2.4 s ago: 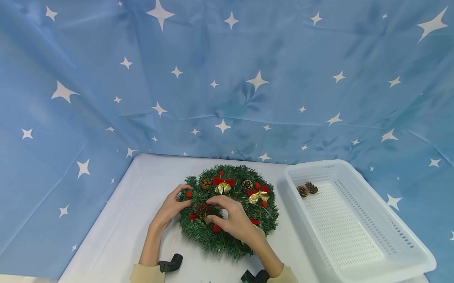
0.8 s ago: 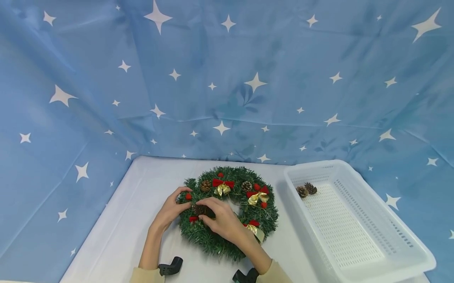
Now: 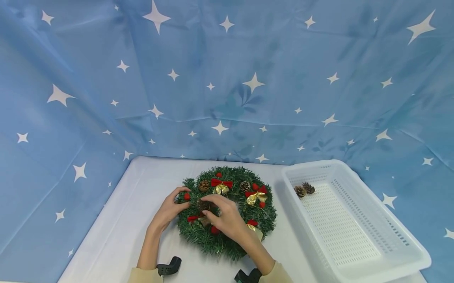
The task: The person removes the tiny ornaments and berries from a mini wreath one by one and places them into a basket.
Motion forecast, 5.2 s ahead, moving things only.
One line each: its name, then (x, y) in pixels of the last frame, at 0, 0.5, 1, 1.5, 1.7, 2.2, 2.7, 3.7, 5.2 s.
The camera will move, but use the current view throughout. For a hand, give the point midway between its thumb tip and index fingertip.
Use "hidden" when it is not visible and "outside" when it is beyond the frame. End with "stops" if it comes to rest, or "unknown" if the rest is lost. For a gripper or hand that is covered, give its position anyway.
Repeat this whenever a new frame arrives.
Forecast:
small brown pine cone: (203, 206) (214, 201) (219, 200) (224, 198) (226, 197) (234, 194) (245, 193) (264, 191) (287, 189)
right hand: (205, 207) (214, 203) (219, 202) (225, 201) (227, 200) (236, 196) (247, 194) (267, 193) (291, 191)

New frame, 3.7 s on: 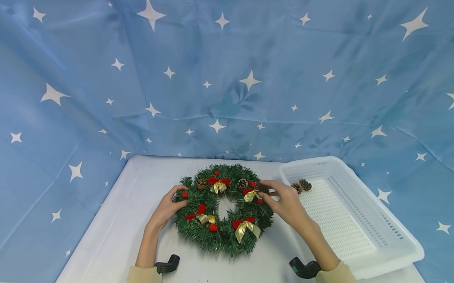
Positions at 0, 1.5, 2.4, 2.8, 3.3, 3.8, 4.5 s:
small brown pine cone: (262, 189) (284, 186) (296, 181) (300, 179) (305, 176) (316, 179) (317, 180)
right hand: (264, 190) (288, 188) (300, 183) (304, 180) (310, 177) (320, 178) (321, 179)

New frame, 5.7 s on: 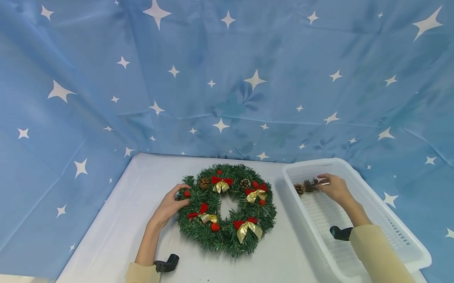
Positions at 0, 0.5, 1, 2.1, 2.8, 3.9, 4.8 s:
right hand: (322, 182) (323, 180) (319, 179) (292, 173) (273, 176) (254, 181) (247, 183)

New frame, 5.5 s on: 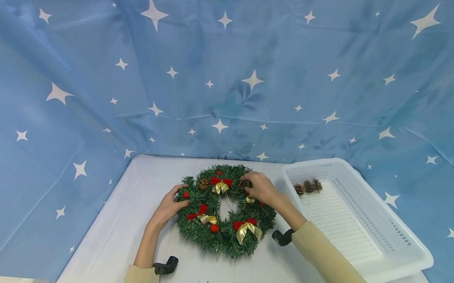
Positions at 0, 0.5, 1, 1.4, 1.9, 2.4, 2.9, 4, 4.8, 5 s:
small brown pine cone: (245, 184) (246, 183) (246, 182) (249, 180) (256, 179) (266, 180) (276, 181) (298, 178) (304, 195) (304, 198)
right hand: (245, 185) (246, 185) (247, 183) (250, 181) (257, 180) (269, 181) (281, 181) (303, 179) (306, 197) (304, 200)

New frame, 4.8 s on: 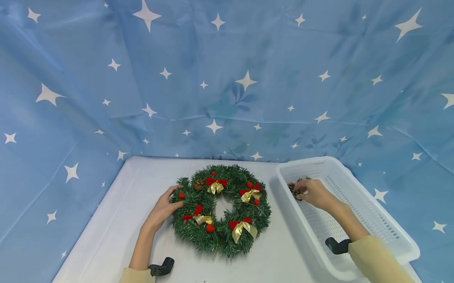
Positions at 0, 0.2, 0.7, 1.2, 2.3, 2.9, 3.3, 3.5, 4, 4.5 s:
right hand: (299, 195) (298, 198) (294, 199) (291, 197) (293, 190) (293, 187) (287, 183) (280, 184) (266, 183) (250, 180)

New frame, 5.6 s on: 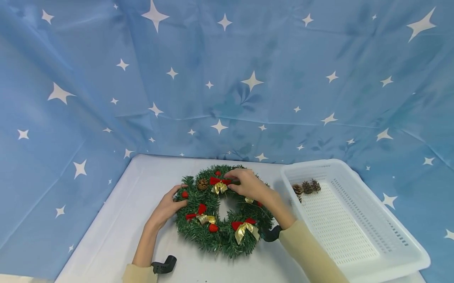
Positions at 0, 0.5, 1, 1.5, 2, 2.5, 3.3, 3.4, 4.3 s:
small brown pine cone: (203, 184) (203, 184) (203, 184) (203, 184) (203, 184) (203, 184) (204, 185) (205, 185) (222, 179)
right hand: (229, 182) (220, 183) (213, 182) (204, 184) (203, 185) (202, 187) (203, 189) (204, 189) (219, 182)

